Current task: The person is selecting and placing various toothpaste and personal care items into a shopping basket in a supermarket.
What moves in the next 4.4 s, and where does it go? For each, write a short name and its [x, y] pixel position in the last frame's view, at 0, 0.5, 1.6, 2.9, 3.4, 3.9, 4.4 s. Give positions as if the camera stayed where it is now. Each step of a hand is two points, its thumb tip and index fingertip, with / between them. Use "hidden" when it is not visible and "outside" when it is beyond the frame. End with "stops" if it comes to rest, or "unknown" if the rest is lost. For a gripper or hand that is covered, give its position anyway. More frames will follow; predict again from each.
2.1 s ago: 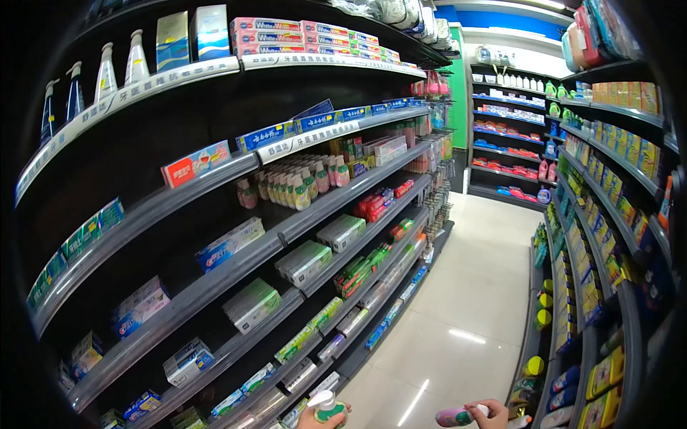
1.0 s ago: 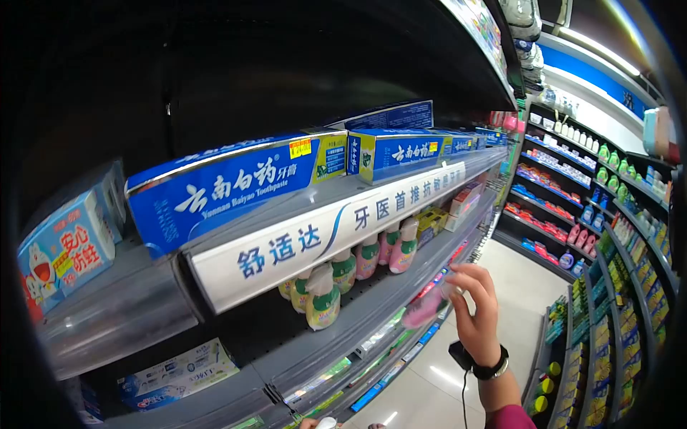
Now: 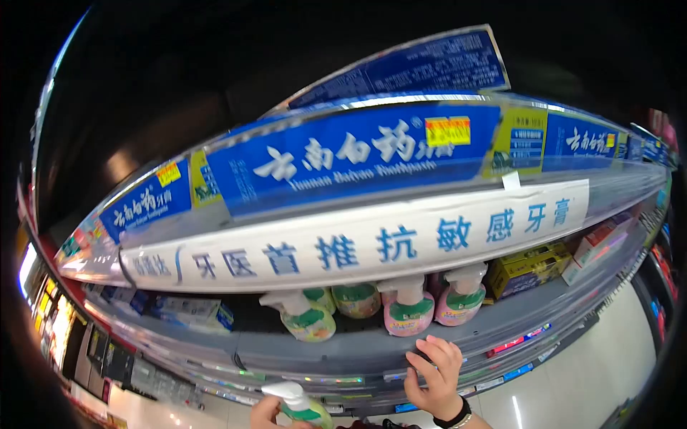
yellow-green pump bottle: [305, 410] [382, 349] [378, 322] hidden hidden hidden hidden
left hand: [309, 422]/[294, 398] [402, 365]/[335, 332] [409, 363]/[405, 341] unknown
right hand: [411, 371]/[408, 356] [437, 380]/[433, 365] [447, 381]/[446, 368] outside unknown

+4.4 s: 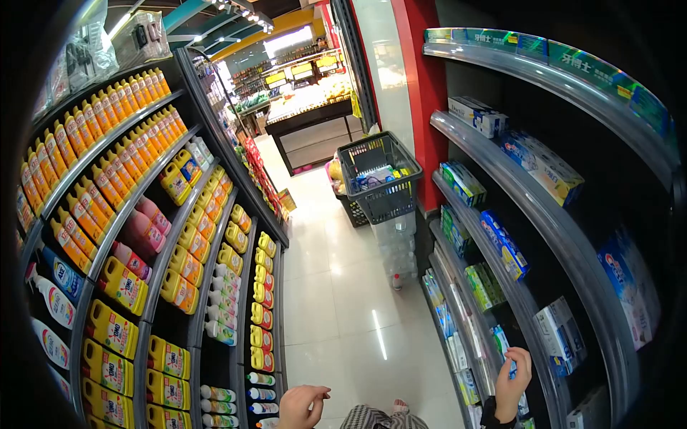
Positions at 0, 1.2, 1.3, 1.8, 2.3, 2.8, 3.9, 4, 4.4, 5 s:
yellow children's toothpaste box: hidden [409, 187] [409, 187] [409, 187] [409, 187] [409, 187] [409, 187] [411, 185] [407, 181] [376, 179]
yellow children's toothpaste box: hidden [417, 184] [417, 184] [417, 184] [417, 184] [417, 184] [417, 184] [418, 183] [413, 180] [386, 177]
left hand: [321, 394]/[328, 390] [225, 265]/[227, 263] [226, 260]/[229, 258] [259, 207]/[261, 206] [296, 125]/[298, 127] [326, 106]/[330, 107] [341, 114]/[343, 111] [341, 118]/[345, 114] [350, 122]/[355, 115] [360, 127]/[367, 125]
right hand: [509, 359]/[509, 354] [286, 212]/[283, 206] [286, 208]/[284, 203] [332, 171]/[334, 167] [362, 165]/[363, 164] [371, 161]/[372, 159] [391, 153]/[399, 148] [394, 157]/[401, 151] [392, 151]/[400, 147] [358, 140]/[371, 144]

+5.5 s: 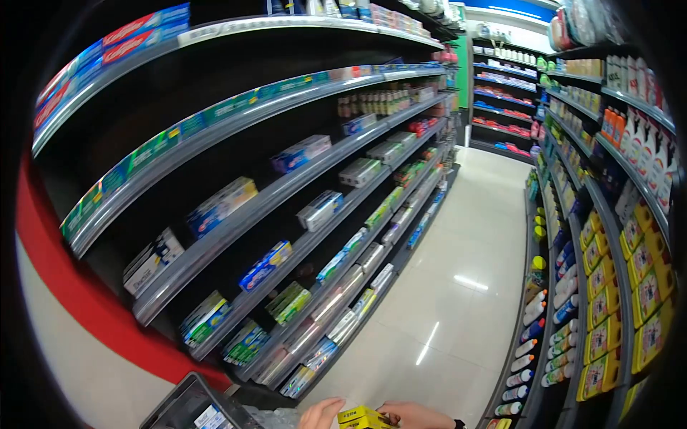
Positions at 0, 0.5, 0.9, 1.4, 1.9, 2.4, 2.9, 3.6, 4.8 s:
yellow children's toothpaste box: [359, 425] [373, 365] [383, 320] [391, 272] [400, 251] [457, 208] [470, 191] [449, 149] [429, 117]
yellow children's toothpaste box: [355, 414] [371, 351] [382, 302] [391, 252] [403, 229] [461, 184] [474, 169] [446, 127] [428, 94]
left hand: outside/[342, 405] [434, 393]/[436, 370] [407, 307]/[402, 286] [376, 235]/[371, 235] [381, 210]/[389, 211] [456, 167]/[452, 166] [471, 151]/[466, 150] [447, 119]/[442, 116] [433, 91]/[425, 88]
right hand: outside/[378, 423] [434, 403]/[436, 385] [410, 311]/[409, 296] [406, 215]/[404, 209] [430, 188]/[428, 185] [486, 171]/[485, 168] [483, 164]/[485, 162] [456, 122]/[455, 121] [440, 95]/[436, 90]

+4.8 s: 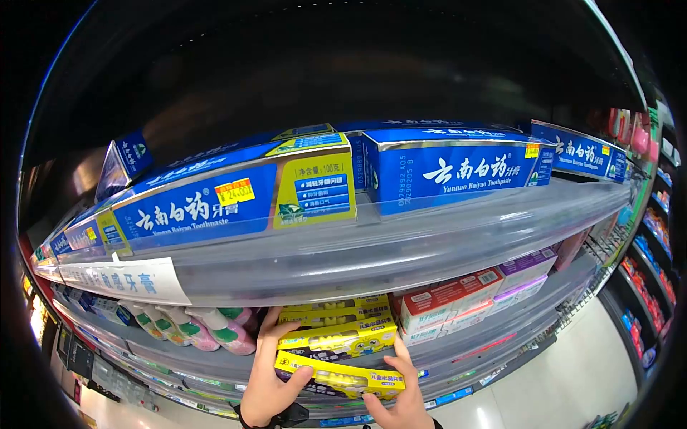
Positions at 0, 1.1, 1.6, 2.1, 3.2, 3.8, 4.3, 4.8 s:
yellow children's toothpaste box: [339, 378] [328, 394] [339, 393] [326, 326] [334, 327] [333, 325] [331, 321] [329, 321]
left hand: [311, 368]/[292, 323] [299, 395]/[284, 367] [312, 409]/[293, 383] [287, 341]/[257, 314] [304, 366]/[272, 336] stops
right hand: [367, 397]/[389, 356] [352, 405]/[372, 365] [363, 400]/[395, 363] [433, 392]/[447, 374] [390, 383]/[400, 357] [384, 372]/[394, 353] [369, 373]/[383, 348] [359, 369]/[379, 339]

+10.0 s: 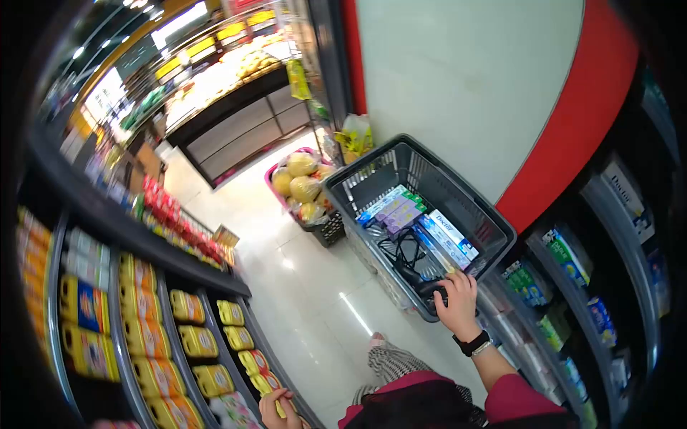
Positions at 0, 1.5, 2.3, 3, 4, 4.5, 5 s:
white Doctor toothpaste box: [453, 235] [486, 223] [483, 229] [508, 203] [500, 367] outside outside
blue and pink Crest toothpaste box: [444, 242] [483, 237] [478, 236] [501, 218] [476, 376] outside outside
left hand: [287, 397]/[281, 388] [481, 246]/[504, 231] [474, 240]/[495, 220] [509, 235]/[533, 202] [512, 410]/[527, 393] outside outside
right hand: [437, 295]/[442, 285] [493, 275]/[500, 279] [483, 272]/[494, 275] [479, 266]/[491, 267] [473, 386]/[495, 410] outside unknown

